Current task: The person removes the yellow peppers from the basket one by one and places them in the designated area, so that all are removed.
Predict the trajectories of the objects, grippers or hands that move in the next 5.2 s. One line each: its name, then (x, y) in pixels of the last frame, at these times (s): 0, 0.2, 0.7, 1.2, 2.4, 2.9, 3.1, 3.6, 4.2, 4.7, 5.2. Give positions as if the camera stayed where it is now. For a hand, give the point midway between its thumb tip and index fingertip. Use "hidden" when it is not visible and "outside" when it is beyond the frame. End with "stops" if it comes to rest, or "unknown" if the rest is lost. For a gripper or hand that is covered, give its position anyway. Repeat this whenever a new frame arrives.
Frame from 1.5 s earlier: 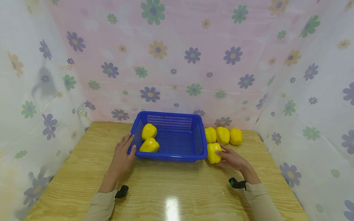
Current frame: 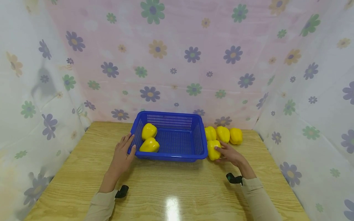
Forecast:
yellow bell pepper: (150, 146) (150, 146) (150, 146) (150, 146) (150, 146) (150, 146) (150, 146) (150, 146) (150, 146) (153, 145) (165, 143)
right hand: (219, 145) (219, 145) (221, 146) (223, 146) (196, 130) (177, 126) (171, 128) (161, 136) (156, 143) (157, 142) (166, 136)

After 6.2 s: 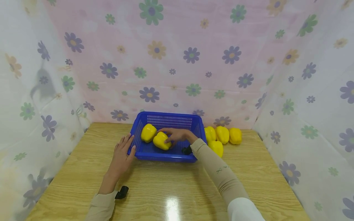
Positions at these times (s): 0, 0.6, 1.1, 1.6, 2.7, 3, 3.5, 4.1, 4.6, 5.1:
yellow bell pepper: (162, 141) (163, 141) (164, 141) (164, 140) (168, 135) (168, 136) (168, 137) (171, 139) (178, 146) (184, 153)
right hand: (164, 138) (164, 137) (164, 137) (164, 136) (170, 130) (170, 130) (170, 131) (176, 133) (184, 139) (191, 146)

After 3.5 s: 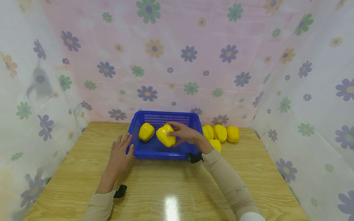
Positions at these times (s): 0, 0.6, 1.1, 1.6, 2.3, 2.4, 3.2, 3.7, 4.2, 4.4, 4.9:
yellow bell pepper: (166, 136) (170, 138) (176, 144) (182, 151) (196, 160) (198, 160) (214, 163) (223, 164) (230, 158) (231, 155) (230, 152)
right hand: (168, 130) (174, 132) (182, 138) (189, 144) (202, 153) (205, 154) (222, 156) (230, 157) (238, 153) (238, 150) (237, 146)

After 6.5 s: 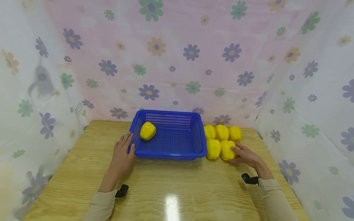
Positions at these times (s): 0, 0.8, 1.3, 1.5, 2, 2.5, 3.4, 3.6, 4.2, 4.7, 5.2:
right hand: (235, 145) (239, 144) (223, 141) (216, 139) (191, 134) (172, 126) (163, 121) (160, 124) (154, 129) (153, 128) (154, 126)

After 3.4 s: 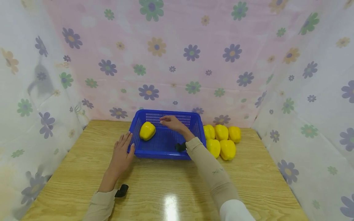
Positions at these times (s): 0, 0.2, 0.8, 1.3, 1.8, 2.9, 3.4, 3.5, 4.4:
yellow bell pepper: (147, 131) (147, 131) (146, 131) (147, 132) (151, 130) (154, 130) stops
right hand: (163, 121) (160, 124) (154, 129) (153, 128) (154, 126) (156, 126) (157, 126) stops

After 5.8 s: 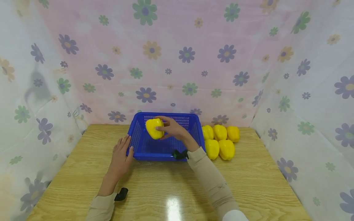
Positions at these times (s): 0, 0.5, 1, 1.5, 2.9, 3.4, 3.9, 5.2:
yellow bell pepper: (155, 128) (158, 133) (166, 139) (178, 142) (233, 150) (241, 148) (244, 150) (240, 149)
right hand: (158, 123) (161, 128) (170, 132) (184, 137) (241, 145) (250, 144) (252, 146) (247, 145)

